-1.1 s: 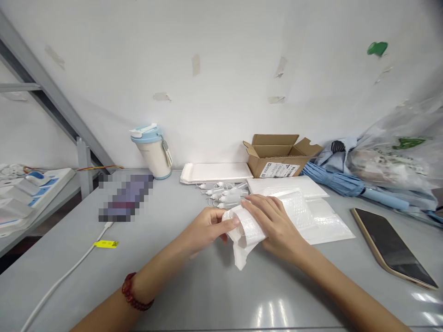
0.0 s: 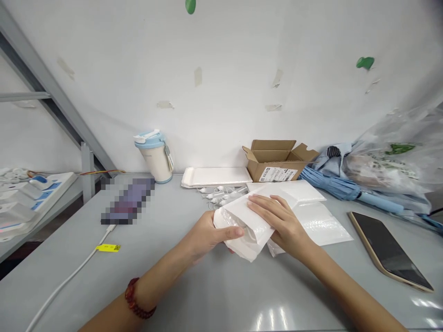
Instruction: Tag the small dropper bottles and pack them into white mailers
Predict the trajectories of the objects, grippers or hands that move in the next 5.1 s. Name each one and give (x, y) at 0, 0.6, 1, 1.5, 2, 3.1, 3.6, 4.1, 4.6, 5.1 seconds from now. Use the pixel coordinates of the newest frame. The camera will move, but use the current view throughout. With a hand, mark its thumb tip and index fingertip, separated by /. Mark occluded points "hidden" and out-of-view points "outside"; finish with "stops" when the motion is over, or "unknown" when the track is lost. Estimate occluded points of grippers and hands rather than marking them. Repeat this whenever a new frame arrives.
white bubble mailer: (256, 217) (253, 213) (259, 216) (260, 216) (265, 205) (335, 197) (306, 192) (298, 189) stops
left hand: (246, 232)/(246, 226) (245, 232)/(242, 221) (246, 235)/(244, 227) (244, 226)/(234, 238) (234, 209)/(236, 230) (273, 198)/(272, 204) (251, 186)/(252, 192) (220, 182)/(221, 184) (214, 174)/(217, 180) (221, 205)/(226, 192)
right hand: (263, 217)/(248, 206) (255, 227)/(236, 217) (250, 227)/(244, 204) (250, 229)/(237, 215) (255, 221)/(241, 213) (268, 199)/(265, 185) (282, 199)/(273, 185) (274, 199)/(270, 184) (261, 206)/(259, 186) (257, 207)/(264, 182)

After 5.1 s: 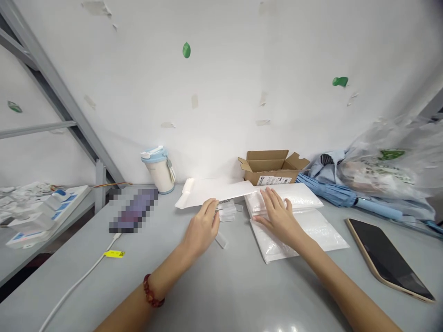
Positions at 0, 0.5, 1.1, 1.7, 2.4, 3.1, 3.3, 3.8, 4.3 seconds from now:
white bubble mailer: (215, 191) (230, 200) (248, 202) (264, 237) (274, 231) (276, 232) stops
small dropper bottle: (221, 240) (221, 240) (221, 240) (221, 239) (222, 239) (225, 216) hidden hidden hidden
left hand: (216, 212)/(221, 200) (235, 240)/(244, 217) (199, 196)/(193, 183) (233, 226)/(232, 233) (213, 238)/(212, 240) (218, 219)/(219, 225) (219, 220)/(224, 223) (214, 214)/(222, 213) (216, 210)/(218, 200)
right hand: (252, 215)/(258, 191) (250, 215)/(246, 195) (262, 215)/(248, 202) (243, 255)/(233, 212) (254, 226)/(246, 206) (253, 230)/(242, 210) (253, 234)/(239, 214) (254, 232)/(241, 212) (253, 227)/(244, 209)

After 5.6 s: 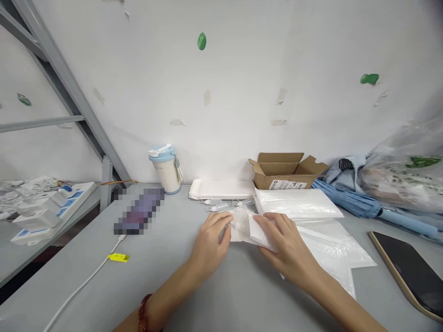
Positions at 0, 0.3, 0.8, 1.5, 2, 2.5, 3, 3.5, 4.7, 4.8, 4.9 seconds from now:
white bubble mailer: (294, 243) (293, 247) (296, 242) (299, 242) (296, 242) (289, 245) (285, 247) (277, 241) (273, 234) stops
small dropper bottle: hidden hidden (214, 202) (209, 207) (228, 215) hidden hidden hidden hidden hidden hidden
left hand: (228, 227)/(238, 220) (228, 233)/(246, 236) (198, 210)/(209, 204) (198, 211)/(203, 212) (223, 218)/(221, 218) (240, 237)/(237, 236) (229, 222)/(230, 221) (236, 234)/(235, 247) (239, 231)/(239, 256) (240, 232)/(239, 259) (241, 235)/(240, 260)
right hand: (267, 241)/(254, 220) (266, 246)/(250, 223) (267, 238)/(256, 217) (266, 236)/(256, 217) (268, 239)/(255, 218) (263, 248)/(246, 226) (263, 247)/(248, 226) (270, 244)/(243, 227) (267, 244)/(253, 239) (267, 248)/(254, 246) (267, 252)/(253, 248)

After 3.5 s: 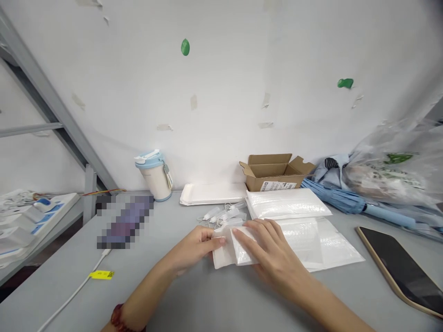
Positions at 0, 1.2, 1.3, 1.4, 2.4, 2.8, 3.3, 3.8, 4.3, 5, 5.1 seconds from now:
white bubble mailer: (269, 244) (262, 242) (263, 242) (264, 246) hidden hidden hidden (362, 274) (355, 269) (329, 255) (329, 255)
left hand: (227, 240)/(227, 253) (230, 237)/(231, 263) (231, 238)/(231, 266) (232, 241)/(231, 267) (247, 242)/(258, 226) (266, 237)/(272, 216) (284, 234)/(286, 235) (273, 237)/(271, 247) (268, 238)/(266, 231) (207, 199)/(204, 203) (205, 197)/(203, 201)
right hand: (262, 248)/(235, 232) (259, 248)/(245, 244) (258, 253)/(245, 252) (259, 257)/(244, 254) (281, 248)/(260, 239) (295, 224)/(295, 242) (286, 219)/(291, 215) (275, 219)/(273, 220) (279, 217)/(281, 221) (274, 218)/(276, 223) (273, 217)/(274, 219)

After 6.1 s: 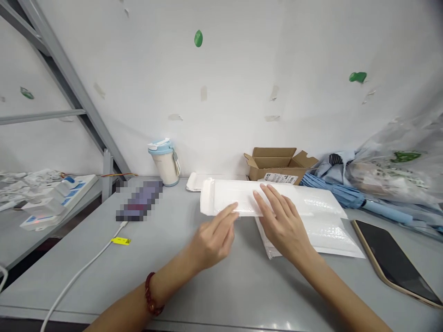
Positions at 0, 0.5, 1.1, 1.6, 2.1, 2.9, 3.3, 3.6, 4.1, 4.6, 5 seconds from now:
white bubble mailer: (255, 199) (259, 205) (276, 232) (292, 221) (294, 221) (295, 223) (295, 223) (295, 223) (295, 223) (293, 223) (275, 225)
small dropper bottle: hidden hidden hidden (231, 208) (232, 209) (226, 211) (223, 211) (216, 214) (219, 211) (222, 209) (231, 215)
left hand: (230, 228)/(243, 214) (217, 203)/(220, 198) (239, 225)/(237, 235) (221, 209)/(221, 210) (221, 211)/(219, 205) (215, 203)/(216, 205) (213, 206)/(212, 204) (209, 205)/(206, 200) (208, 205)/(208, 199) (210, 200)/(212, 202) (226, 212)/(228, 213)
right hand: (267, 213)/(253, 194) (272, 214)/(249, 200) (248, 251)/(233, 215) (267, 218)/(262, 198) (265, 218)/(263, 195) (265, 220)/(262, 198) (265, 220)/(261, 198) (264, 220)/(261, 198) (264, 219)/(260, 199) (263, 220)/(257, 200) (250, 229)/(242, 209)

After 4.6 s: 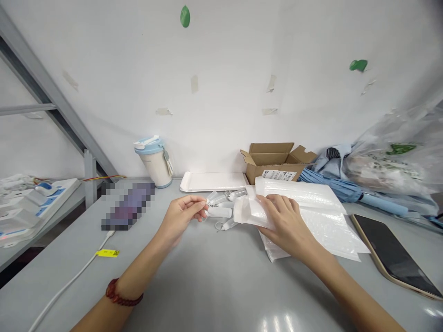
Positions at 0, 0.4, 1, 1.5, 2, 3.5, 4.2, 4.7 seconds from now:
white bubble mailer: (296, 225) (278, 229) (282, 227) (291, 225) (284, 228) (251, 219) (258, 217) (267, 216)
small dropper bottle: (219, 212) (229, 219) hidden hidden hidden hidden hidden hidden
small dropper bottle: hidden hidden hidden (217, 215) (230, 220) hidden hidden hidden
left hand: (206, 203)/(208, 205) (223, 216)/(226, 216) (211, 208)/(217, 208) (210, 218)/(210, 224) (222, 222)/(222, 227) (230, 225)/(226, 228) (219, 207)/(223, 236) (225, 227)/(235, 222)
right hand: (263, 220)/(256, 199) (250, 232)/(241, 211) (256, 225)/(249, 204) (262, 219)/(255, 201) (254, 227)/(245, 208) (255, 227)/(234, 217) (256, 226)/(238, 215) (258, 230)/(240, 220)

